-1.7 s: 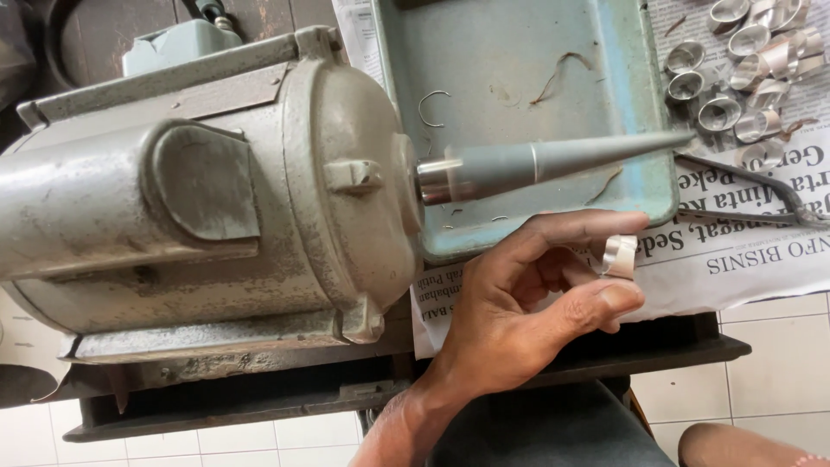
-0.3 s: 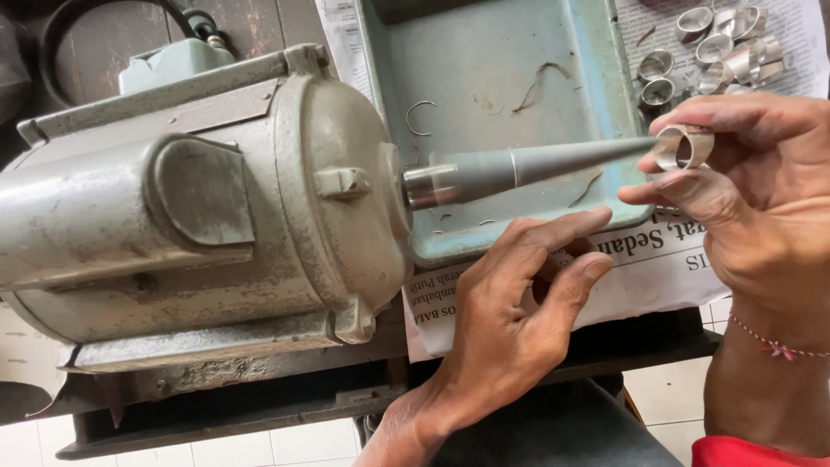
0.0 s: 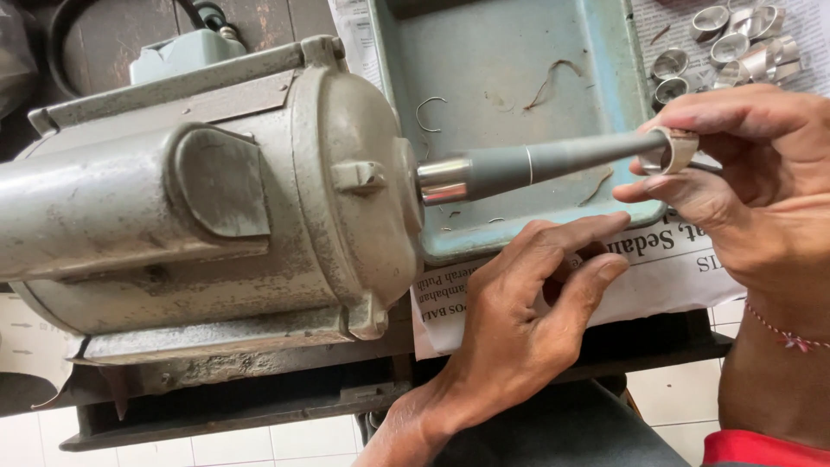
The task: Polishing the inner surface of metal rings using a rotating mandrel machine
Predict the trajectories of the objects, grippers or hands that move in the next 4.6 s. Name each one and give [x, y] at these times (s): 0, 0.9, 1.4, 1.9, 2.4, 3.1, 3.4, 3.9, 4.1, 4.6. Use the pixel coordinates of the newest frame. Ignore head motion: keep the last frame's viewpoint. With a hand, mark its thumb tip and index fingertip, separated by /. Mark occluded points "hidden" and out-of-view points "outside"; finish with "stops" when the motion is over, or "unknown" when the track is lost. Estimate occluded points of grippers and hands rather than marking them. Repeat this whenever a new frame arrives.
wide silver ring: [668, 150] [626, 159] [624, 156] [622, 159] [612, 157] [612, 155] [620, 156] stops
left hand: [617, 262]/[618, 220] [615, 266]/[622, 231] [601, 258]/[614, 224] [589, 235]/[585, 219] [592, 242]/[592, 219] [600, 241]/[599, 225] [586, 248]/[606, 226] [591, 251]/[611, 232] [596, 251]/[612, 229] [602, 254]/[618, 231]
right hand: [644, 179]/[676, 127] [606, 190]/[618, 138] [600, 179]/[605, 144] [597, 189]/[621, 137] [581, 187]/[595, 156] [583, 182]/[596, 159] [595, 184]/[613, 137] [600, 189]/[613, 137] [594, 180]/[604, 144] [595, 173]/[609, 143]

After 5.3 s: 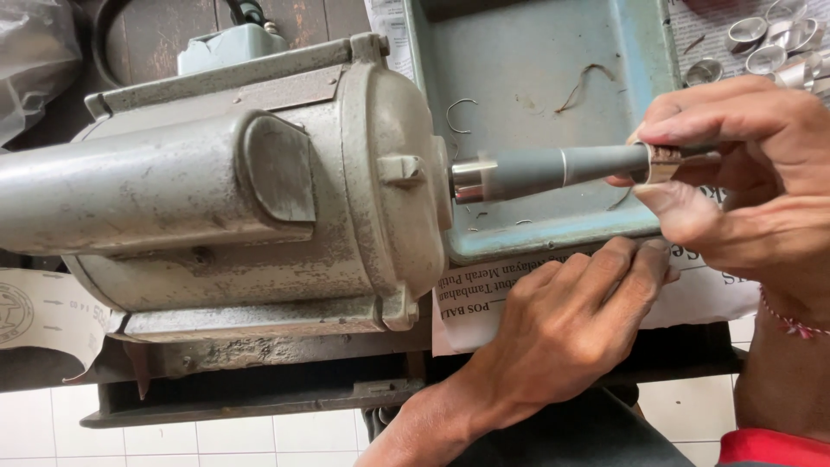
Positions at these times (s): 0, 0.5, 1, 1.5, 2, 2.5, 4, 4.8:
wide silver ring: [663, 163] [658, 163] [665, 164] [659, 157] [674, 161] [677, 157] [673, 163] [687, 155]
left hand: [644, 262]/[656, 249] [666, 269]/[661, 255] [665, 274]/[660, 266] [657, 270]/[662, 268] [660, 272]/[663, 267] [667, 268]/[664, 264] stops
right hand: [633, 187]/[655, 137] [633, 181]/[644, 143] [630, 188]/[663, 140] [634, 172]/[659, 144] [650, 179]/[676, 137] [652, 185]/[669, 133] [640, 183]/[683, 137] [677, 175]/[688, 128]

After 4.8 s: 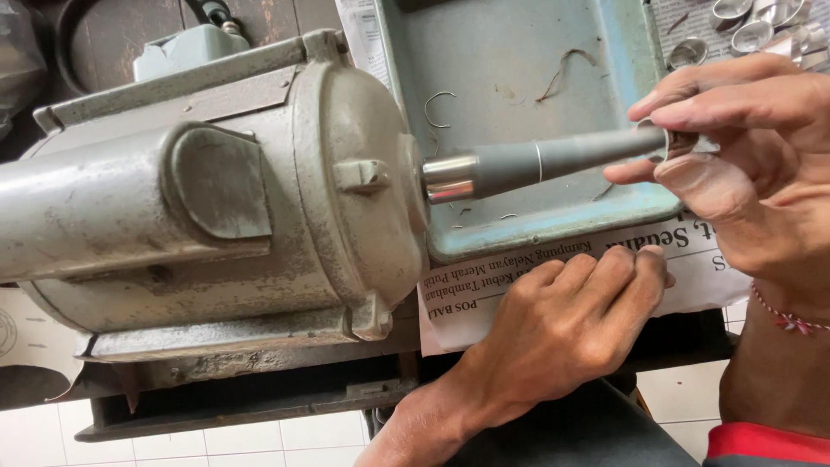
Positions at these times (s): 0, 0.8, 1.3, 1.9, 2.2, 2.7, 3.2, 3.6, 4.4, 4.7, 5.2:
wide silver ring: [668, 143] [658, 149] [646, 146] [649, 148] [661, 151] [760, 106] [738, 102] [688, 127] [608, 151] [608, 150] [599, 150]
right hand: [659, 164]/[669, 115] [628, 174]/[637, 131] [612, 172]/[609, 153] [615, 176]/[619, 135] [626, 179]/[649, 130] [773, 113]/[786, 54] [715, 134]/[765, 59] [658, 151]/[688, 102] [594, 173]/[610, 125] [596, 168]/[603, 128] [590, 162]/[596, 122]

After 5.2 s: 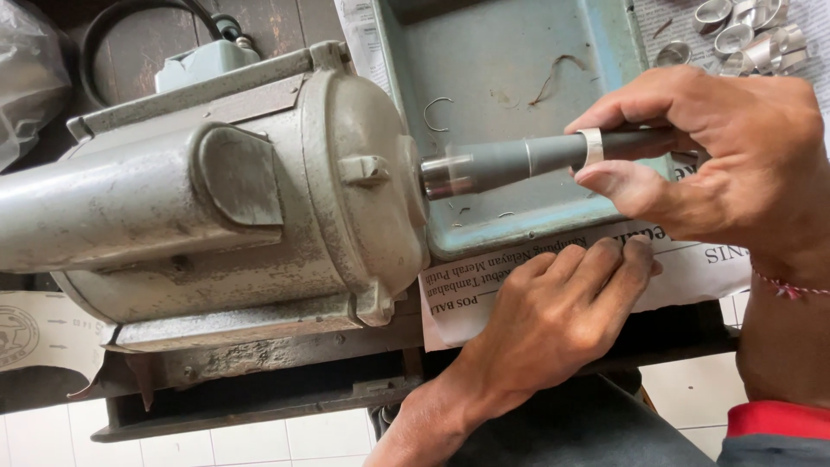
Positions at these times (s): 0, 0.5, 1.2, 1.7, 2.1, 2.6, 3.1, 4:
wide silver ring: [590, 148] [592, 151] [599, 150] [598, 149] [600, 148] [601, 148] [605, 148] [608, 150]
right hand: [582, 159]/[586, 121] [573, 170]/[596, 115] [584, 168]/[598, 119] [583, 166]/[594, 122] [585, 164]/[593, 125] [586, 163]/[590, 129] [584, 166]/[594, 129] [589, 179]/[611, 131]

